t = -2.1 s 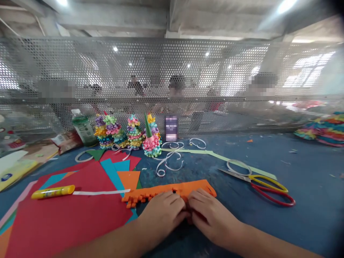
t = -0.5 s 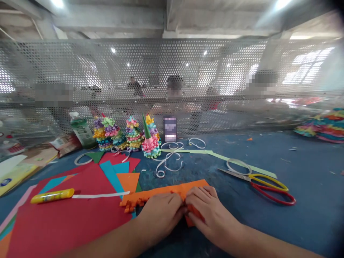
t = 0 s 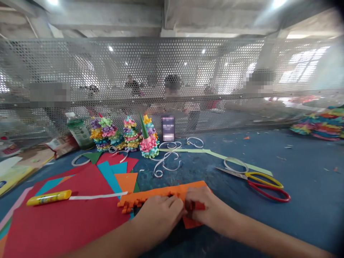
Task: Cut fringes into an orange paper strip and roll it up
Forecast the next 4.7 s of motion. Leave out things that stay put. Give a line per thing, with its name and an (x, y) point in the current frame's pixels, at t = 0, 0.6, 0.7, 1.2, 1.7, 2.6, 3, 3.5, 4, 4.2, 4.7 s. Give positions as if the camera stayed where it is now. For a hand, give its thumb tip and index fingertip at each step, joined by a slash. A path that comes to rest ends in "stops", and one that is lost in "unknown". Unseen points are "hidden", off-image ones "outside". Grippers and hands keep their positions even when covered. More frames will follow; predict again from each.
left hand: (182, 211)/(180, 211) (178, 218)/(179, 217) (178, 217)/(178, 216) (180, 213)/(180, 212) (181, 215)/(179, 213) (182, 214)/(180, 211) (181, 212)/(180, 212) (180, 210)/(179, 208) stops
right hand: (189, 213)/(192, 213) (193, 213)/(188, 212) (196, 212)/(187, 211) (195, 212)/(190, 212) (193, 211)/(187, 211) (189, 208)/(188, 211) (190, 206)/(188, 209) (188, 205)/(187, 207) (190, 203)/(187, 205) stops

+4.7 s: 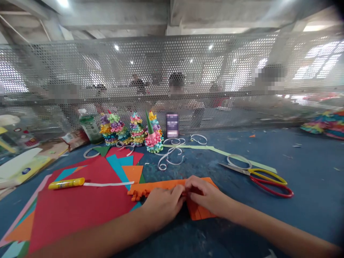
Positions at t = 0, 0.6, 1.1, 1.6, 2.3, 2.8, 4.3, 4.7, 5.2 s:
orange fringed paper strip: (176, 183) (178, 186) (182, 191) (185, 194) (187, 198) (187, 198) (177, 177) stops
left hand: (181, 198)/(181, 195) (181, 198)/(181, 193) (178, 198)/(180, 197) (178, 198)/(179, 198) (177, 199)/(180, 197) (178, 199)/(180, 198) (183, 204)/(180, 201) (181, 204)/(180, 203) (184, 191)/(182, 195)
right hand: (193, 195)/(189, 194) (193, 194)/(190, 194) (193, 196)/(189, 196) (193, 193)/(190, 196) (194, 196)/(189, 196) (195, 196)/(192, 198) (191, 199)/(191, 202) (191, 199)/(188, 201) (189, 195)/(186, 196)

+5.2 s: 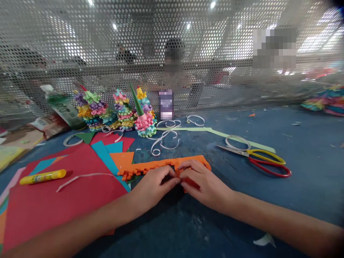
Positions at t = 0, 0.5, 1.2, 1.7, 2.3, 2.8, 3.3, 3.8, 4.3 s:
orange fringed paper strip: (172, 163) (172, 163) (172, 164) (172, 164) (172, 165) (173, 167) stops
left hand: (179, 179)/(176, 183) (177, 180)/(178, 180) (177, 182)/(178, 180) (177, 181)/(177, 180) (178, 186)/(176, 184) (179, 187)/(176, 185) (181, 187)/(178, 186) (181, 192)/(180, 189) (181, 191)/(180, 188)
right hand: (184, 183)/(180, 184) (186, 181)/(184, 184) (186, 180)/(181, 181) (185, 180)/(181, 181) (188, 184)/(186, 186) (188, 183)/(185, 184) (188, 183)/(187, 185) (191, 186)/(188, 189) (190, 186)/(187, 189)

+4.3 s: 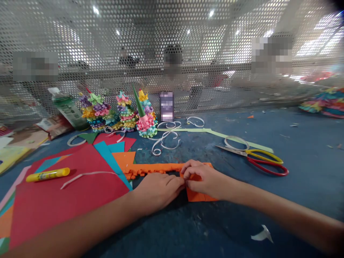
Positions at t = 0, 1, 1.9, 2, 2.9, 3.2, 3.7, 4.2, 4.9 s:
orange fringed paper strip: (173, 168) (174, 169) (176, 171) (176, 171) (177, 172) (178, 173) (180, 175) (182, 178) (183, 183)

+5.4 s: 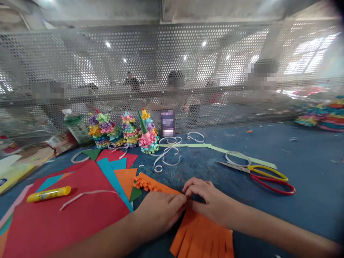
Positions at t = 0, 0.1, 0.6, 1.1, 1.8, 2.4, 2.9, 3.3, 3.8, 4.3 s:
orange fringed paper strip: (187, 205) (187, 206) (188, 207) (185, 194) (168, 186) (170, 183) (170, 184) (168, 183) stops
left hand: (181, 207)/(182, 204) (181, 208)/(182, 206) (180, 204)/(183, 201) (162, 183)/(154, 194) (190, 234)/(181, 207) (183, 208)/(180, 202) (190, 217)/(183, 203) (182, 204)/(181, 207) (179, 196)/(178, 202) (177, 199)/(180, 198)
right hand: (193, 202)/(190, 205) (193, 202)/(190, 204) (191, 197)/(193, 202) (194, 186)/(196, 192) (188, 170)/(191, 173) (190, 166)/(192, 170) (190, 168)/(192, 172) (188, 184)/(192, 188) (186, 198)/(187, 201) (188, 200)/(184, 201)

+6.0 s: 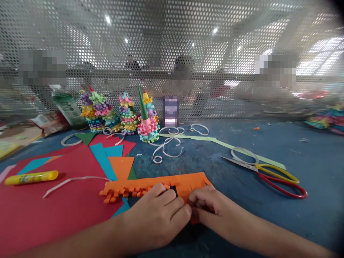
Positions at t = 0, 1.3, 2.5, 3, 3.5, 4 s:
orange fringed paper strip: (169, 182) (171, 185) (181, 190) (181, 190) (184, 194) (187, 197)
left hand: (183, 215)/(185, 212) (183, 211)/(182, 211) (182, 210)/(184, 207) (181, 210)/(183, 207) (182, 207)/(180, 206) (180, 207)/(184, 204)
right hand: (196, 212)/(195, 219) (201, 212)/(195, 215) (200, 208)/(199, 216) (201, 209)/(197, 214) (199, 208)/(193, 210) (200, 208)/(195, 212)

